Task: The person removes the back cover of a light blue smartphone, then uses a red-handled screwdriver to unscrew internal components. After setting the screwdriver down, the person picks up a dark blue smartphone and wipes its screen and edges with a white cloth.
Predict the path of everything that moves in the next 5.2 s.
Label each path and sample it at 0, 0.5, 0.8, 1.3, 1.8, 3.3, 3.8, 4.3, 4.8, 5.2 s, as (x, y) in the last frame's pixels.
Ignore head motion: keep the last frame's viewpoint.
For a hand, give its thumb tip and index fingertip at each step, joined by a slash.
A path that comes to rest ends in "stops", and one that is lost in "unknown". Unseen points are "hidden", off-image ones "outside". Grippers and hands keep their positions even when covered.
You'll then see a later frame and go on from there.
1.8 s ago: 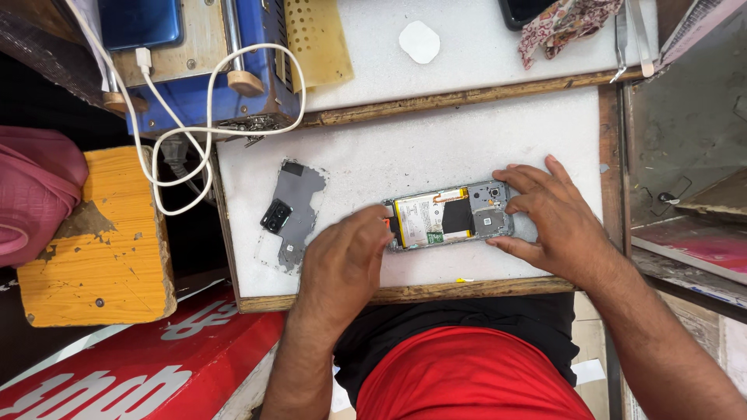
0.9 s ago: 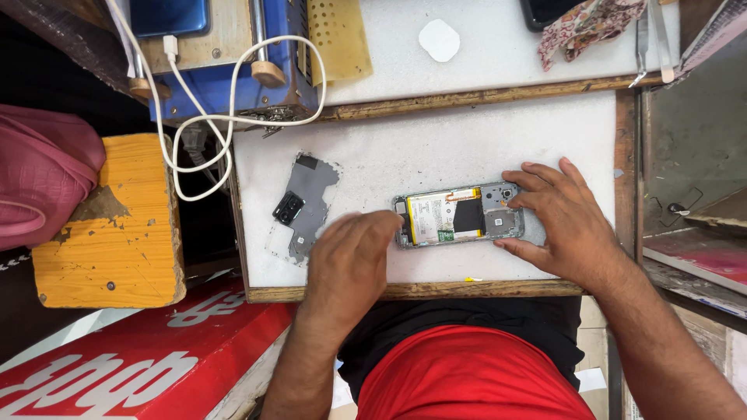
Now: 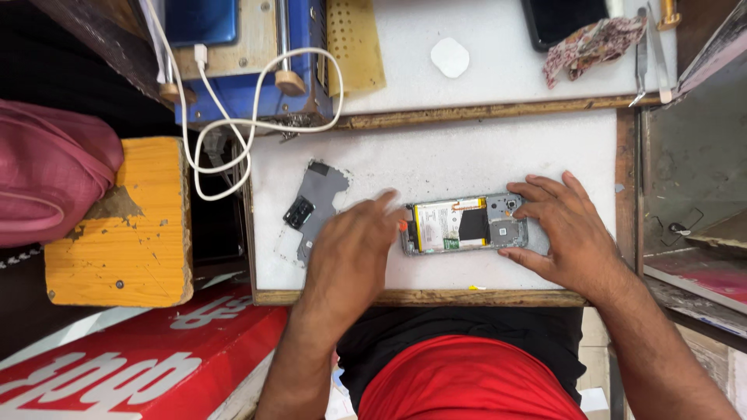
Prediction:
red-handled screwdriver: (399, 225) (401, 227) (403, 229) (404, 230) hidden (364, 216) (371, 219) (382, 220) (393, 217) (389, 214)
left hand: (393, 232)/(397, 214) (398, 233)/(404, 214) (400, 232)/(400, 214) (394, 237)/(395, 218) (398, 231)/(395, 225) (377, 213)/(360, 199) (384, 213)/(362, 196) (392, 222)/(380, 209) (402, 220)/(393, 203) (400, 223)/(401, 204)

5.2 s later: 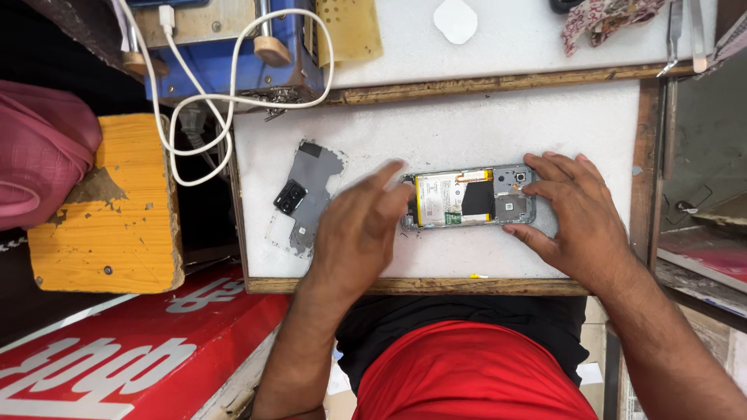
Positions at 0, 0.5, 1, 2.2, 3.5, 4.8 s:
red-handled screwdriver: (390, 195) (385, 190) (381, 186) (406, 161) (287, 170) (391, 217)
left hand: (401, 205)/(402, 185) (399, 201)/(398, 185) (391, 210)/(393, 194) (398, 191)/(393, 190) (314, 195)/(307, 191) (409, 216)/(391, 208)

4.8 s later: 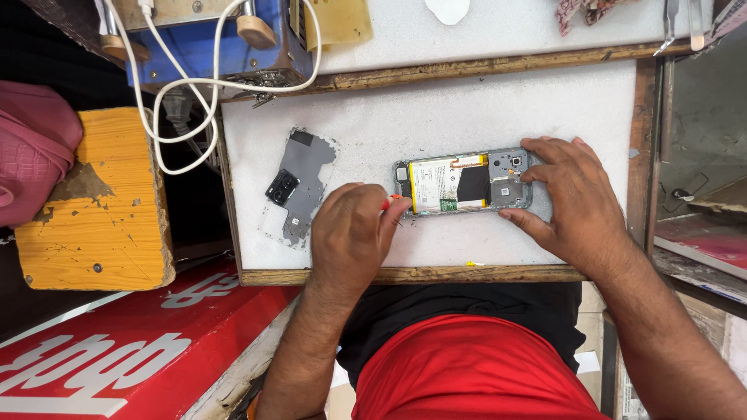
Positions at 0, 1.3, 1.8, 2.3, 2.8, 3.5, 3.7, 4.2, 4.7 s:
red-handled screwdriver: (386, 204) (400, 196) (397, 197) (395, 198) (360, 204) (306, 213) (280, 217) (231, 234) (362, 210)
left hand: (405, 203)/(386, 194) (402, 203)/(392, 183) (393, 201)/(402, 182) (393, 200)/(397, 175) (383, 201)/(350, 181) (329, 205)/(289, 195) (304, 204)/(263, 200) (257, 218)/(205, 220) (377, 207)/(342, 188)
right hand: (504, 216)/(525, 174) (507, 216)/(520, 175) (492, 415)/(465, 378) (457, 368)/(442, 355) (410, 212)/(407, 194) (405, 202)/(406, 193) (405, 201)/(404, 188) (319, 180)/(310, 168) (434, 234)/(414, 213)

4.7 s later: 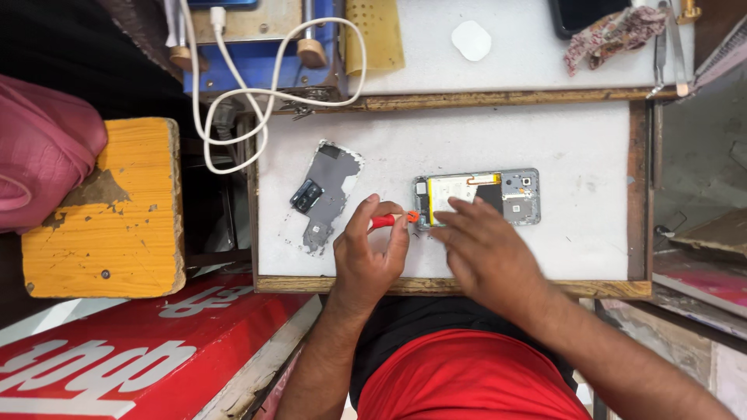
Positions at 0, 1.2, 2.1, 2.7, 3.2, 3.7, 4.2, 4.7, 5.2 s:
red-handled screwdriver: (386, 220) (408, 211) (416, 217) hidden hidden hidden (375, 205) (348, 218) (372, 230)
left hand: (399, 219)/(371, 198) (424, 212)/(410, 195) (423, 222)/(402, 218) (424, 230)/(419, 219) (415, 221)/(419, 208) (413, 213)/(411, 195) (400, 204)/(372, 188) (370, 211)/(338, 201) (385, 222)/(366, 220)
right hand: (451, 246)/(432, 225) (445, 262)/(436, 236) (444, 260)/(435, 235) (435, 248)/(430, 223) (426, 227)/(424, 206) (427, 224)/(423, 201) (424, 215)/(420, 200) (430, 223)/(427, 215) (421, 220)/(422, 212)

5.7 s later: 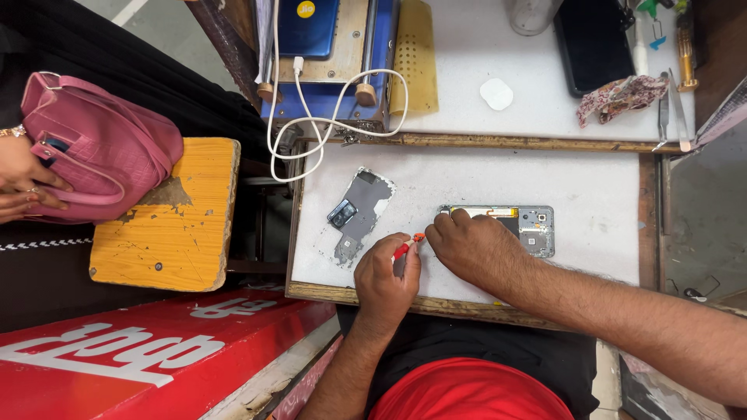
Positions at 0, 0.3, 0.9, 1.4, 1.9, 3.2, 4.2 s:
red-handled screwdriver: (404, 249) (403, 247) (401, 245) (416, 242) (417, 242) (447, 233) (428, 229)
left hand: (415, 244)/(399, 237) (415, 244)/(399, 237) (413, 243)/(397, 234) (429, 242)/(407, 223) (431, 241)/(414, 225) (454, 239)/(447, 217) (441, 235)/(427, 212)
right hand: (454, 244)/(454, 236) (455, 244)/(455, 235) (456, 247)/(456, 241) (476, 284)/(463, 262) (475, 283)/(463, 264) (477, 285)/(464, 266) (461, 250)/(455, 232)

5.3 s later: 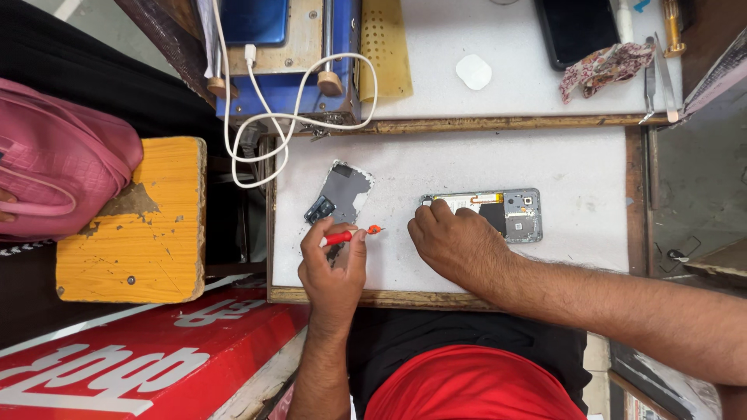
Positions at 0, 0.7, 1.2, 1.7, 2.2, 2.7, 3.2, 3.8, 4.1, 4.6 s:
red-handled screwdriver: (342, 237) (331, 243) (327, 248) (396, 246) (399, 245) (401, 244) (403, 243) (416, 244) (423, 244) (435, 243)
left hand: (360, 233)/(331, 218) (348, 236)/(317, 224) (346, 246)/(310, 229) (409, 245)/(387, 227) (427, 251)/(428, 239) (425, 248)/(422, 235) (421, 243)/(398, 222) (427, 252)/(431, 238) (432, 245)/(422, 229) (439, 249)/(438, 234)
right hand: (437, 240)/(437, 229) (414, 225)/(417, 212) (393, 200)/(378, 191) (471, 270)/(449, 247) (471, 268)/(449, 246) (465, 266)/(450, 243) (453, 257)/(446, 237) stops

